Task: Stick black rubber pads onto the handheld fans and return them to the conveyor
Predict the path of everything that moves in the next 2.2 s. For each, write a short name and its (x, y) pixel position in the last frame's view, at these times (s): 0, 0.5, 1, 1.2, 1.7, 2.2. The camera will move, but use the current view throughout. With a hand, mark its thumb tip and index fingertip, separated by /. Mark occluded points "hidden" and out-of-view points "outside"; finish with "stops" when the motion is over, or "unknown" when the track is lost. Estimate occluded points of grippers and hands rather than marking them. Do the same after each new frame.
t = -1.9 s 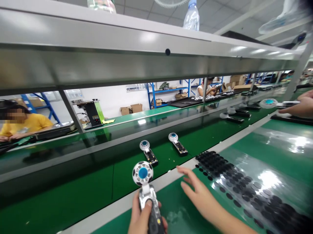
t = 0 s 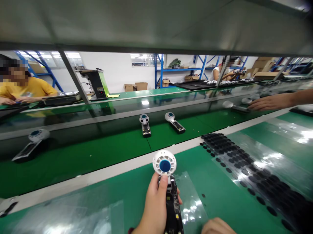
left hand: (166, 172)/(169, 176) (164, 174)/(166, 168) (165, 173)/(166, 167) (164, 173)/(164, 168) (165, 174)/(164, 168) (167, 176)/(166, 170)

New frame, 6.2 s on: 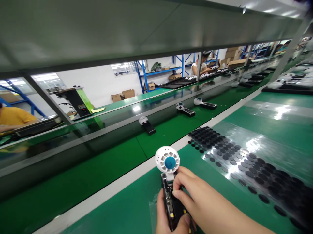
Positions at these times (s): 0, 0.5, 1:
right hand: (179, 189)/(178, 196) (176, 190)/(171, 169) (171, 185)/(169, 167)

